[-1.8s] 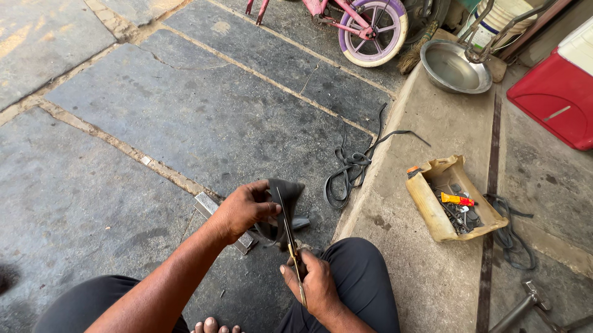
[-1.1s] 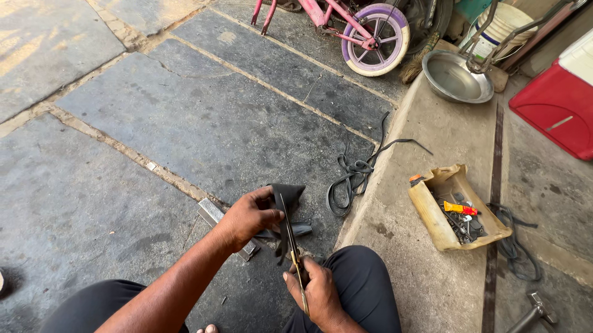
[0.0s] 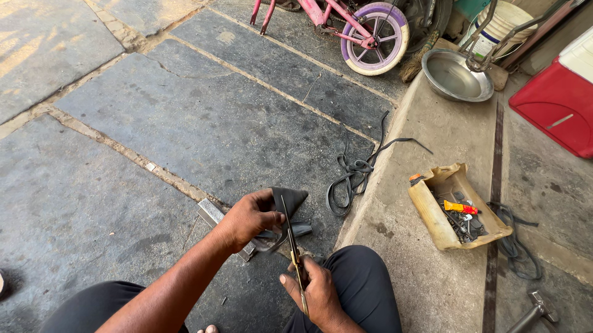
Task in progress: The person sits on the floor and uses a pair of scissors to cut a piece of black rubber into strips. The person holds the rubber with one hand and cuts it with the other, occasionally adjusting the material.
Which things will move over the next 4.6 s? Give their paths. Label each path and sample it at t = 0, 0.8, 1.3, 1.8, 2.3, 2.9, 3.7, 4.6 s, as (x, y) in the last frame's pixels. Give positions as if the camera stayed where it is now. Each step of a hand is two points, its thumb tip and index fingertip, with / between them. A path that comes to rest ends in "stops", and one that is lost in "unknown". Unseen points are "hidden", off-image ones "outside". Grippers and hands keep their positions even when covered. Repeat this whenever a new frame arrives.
left hand: (282, 218)/(288, 202) (279, 216)/(285, 201) (281, 215)/(284, 200) (280, 217)/(283, 196) (275, 209)/(281, 196) (278, 207)/(283, 195) (281, 215)/(285, 201) (283, 219)/(286, 198)

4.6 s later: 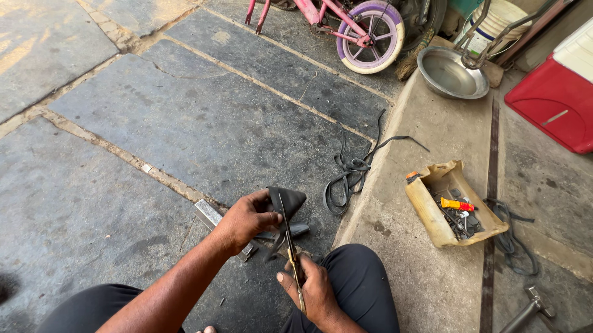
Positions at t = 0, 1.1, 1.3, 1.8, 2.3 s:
left hand: (280, 217)/(283, 196) (272, 208)/(276, 192) (276, 212)/(281, 194) (274, 203)/(277, 190) (276, 212)/(278, 188)

